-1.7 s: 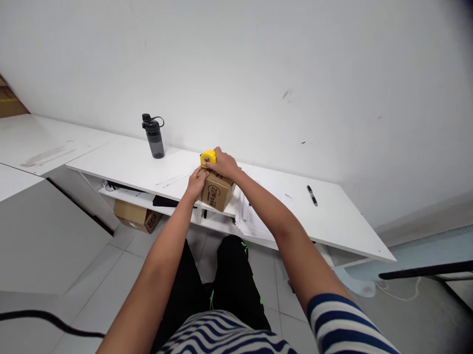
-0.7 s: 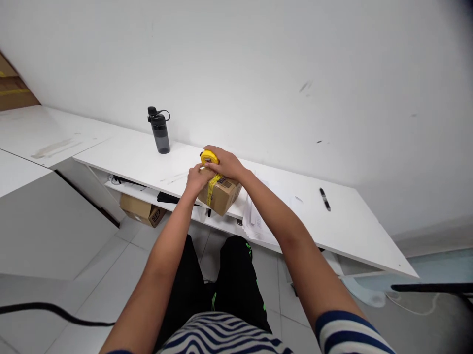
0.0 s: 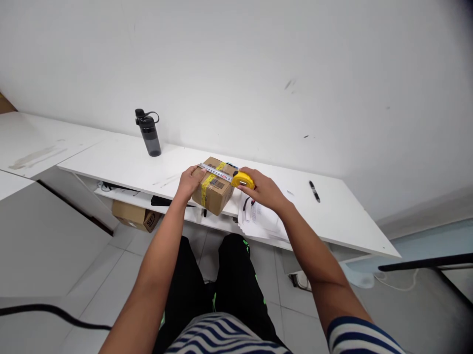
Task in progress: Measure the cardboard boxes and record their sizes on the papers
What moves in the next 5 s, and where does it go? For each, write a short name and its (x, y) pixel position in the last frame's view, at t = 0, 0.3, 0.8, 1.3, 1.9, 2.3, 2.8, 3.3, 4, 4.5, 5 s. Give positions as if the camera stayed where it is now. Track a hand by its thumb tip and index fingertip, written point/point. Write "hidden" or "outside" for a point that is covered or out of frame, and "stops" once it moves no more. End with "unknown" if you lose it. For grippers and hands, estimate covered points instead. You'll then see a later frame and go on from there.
small cardboard box with yellow tape: (214, 186) (214, 185) (212, 192) (211, 184) (204, 193) (204, 189) (204, 186) (203, 194) (208, 176) stops
yellow tape measure: (243, 181) (244, 179) (201, 159) (229, 160) (192, 164) (209, 168) (235, 172) (189, 166) (249, 203) (250, 195) (246, 194)
red and black pen: (253, 202) (253, 202) (253, 202) (253, 202) (253, 202) (253, 202) (253, 202) (253, 202) (253, 202) (257, 189) (276, 199)
left hand: (207, 169)/(205, 167) (206, 169)/(204, 167) (203, 170)/(200, 167) (190, 176)/(187, 171) (192, 175)/(190, 168) (192, 175)/(186, 166) (190, 174)/(184, 166) (189, 175)/(185, 167) (249, 207)/(239, 193) (257, 193)/(248, 191) (252, 191)/(244, 190)
right hand: (239, 185)/(237, 171) (239, 184)/(238, 168) (201, 164)/(202, 147) (225, 160)/(229, 157) (191, 171)/(191, 158) (208, 177)/(208, 164) (232, 179)/(233, 167) (188, 173)/(188, 160) (260, 205)/(249, 197) (266, 190)/(262, 185) (269, 188)/(259, 197)

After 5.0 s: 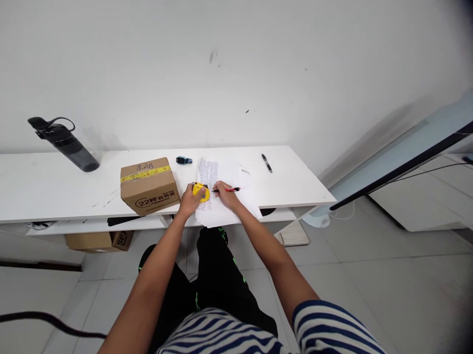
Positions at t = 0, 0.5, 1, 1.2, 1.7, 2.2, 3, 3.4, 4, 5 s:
small cardboard box with yellow tape: (149, 186) (149, 186) (149, 186) (149, 186) (149, 186) (149, 186) (149, 186) (149, 186) (153, 196) (159, 193)
yellow tape measure: (201, 192) (201, 192) (201, 193) (201, 193) (202, 192) (201, 193) (202, 196) (195, 200) (128, 172) (182, 172)
red and black pen: (228, 190) (227, 189) (226, 190) (226, 190) (227, 190) (227, 188) (211, 200) (178, 216) stops
left hand: (204, 188)/(199, 188) (204, 189)/(199, 189) (204, 189)/(199, 189) (204, 189)/(199, 189) (204, 188)/(199, 190) (204, 188)/(199, 189) (205, 193)/(200, 193) (201, 203)/(191, 195) (127, 190)/(113, 186) (130, 193)/(125, 184)
right hand: (218, 181)/(213, 191) (213, 190)/(221, 197) (214, 190)/(221, 197) (214, 190)/(222, 197) (215, 191)/(223, 197) (217, 190)/(224, 197) (219, 189)/(219, 186) (215, 188)/(219, 178) (126, 184)/(131, 168) (187, 183)/(188, 171)

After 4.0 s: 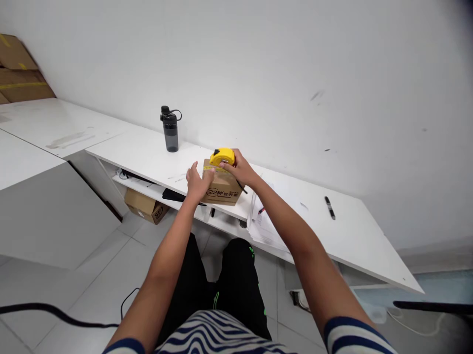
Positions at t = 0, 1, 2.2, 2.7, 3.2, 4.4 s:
yellow tape measure: (223, 157) (257, 175) (220, 159) (214, 166) (247, 182) (228, 174)
left hand: (212, 170)/(199, 163) (209, 174)/(205, 166) (216, 174)/(195, 161) (211, 171)/(213, 168) stops
right hand: (220, 165)/(223, 155) (258, 185)/(262, 176) (217, 162)/(227, 149) (214, 169)/(211, 157) (247, 186)/(245, 173) (225, 177)/(228, 161)

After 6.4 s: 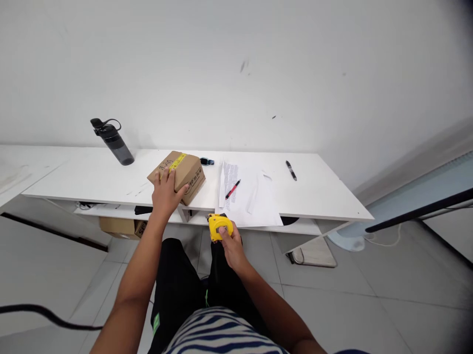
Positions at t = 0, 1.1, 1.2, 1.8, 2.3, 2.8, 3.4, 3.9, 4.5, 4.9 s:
small cardboard box with yellow tape: (178, 176) (173, 189) (173, 190) (173, 183) (173, 187) (165, 171) stops
yellow tape measure: (220, 227) (142, 164) (143, 164) (182, 172) (155, 163) (190, 184) (251, 175) (263, 170) (275, 164) (275, 164)
red and black pen: (233, 189) (233, 189) (233, 189) (233, 189) (233, 189) (233, 189) (233, 189) (233, 189) (240, 188) (243, 186)
blue and black wristwatch: (207, 161) (207, 161) (207, 161) (207, 161) (207, 161) (207, 161) (207, 161) (207, 161) (212, 163) (214, 168)
right hand: (221, 227)/(220, 220) (148, 169)/(145, 155) (150, 170)/(146, 155) (192, 177)/(189, 167) (159, 168)/(159, 156) (201, 187)/(201, 181) (257, 175)/(257, 175) unknown

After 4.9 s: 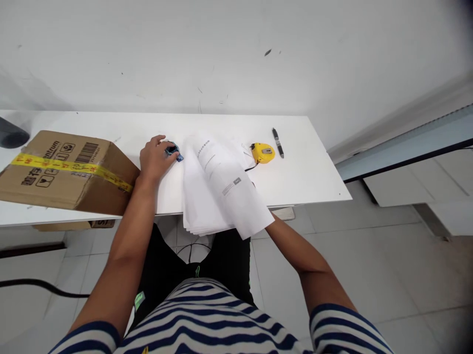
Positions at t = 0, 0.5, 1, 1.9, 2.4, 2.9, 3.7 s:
red and black pen: (216, 178) (221, 175) (245, 194) stops
white paper sheet with handwriting: (223, 186) (225, 191) (229, 177) stops
left hand: (176, 155)/(173, 145) (175, 153)/(173, 140) (176, 153)/(175, 146) (212, 205)/(214, 195) stops

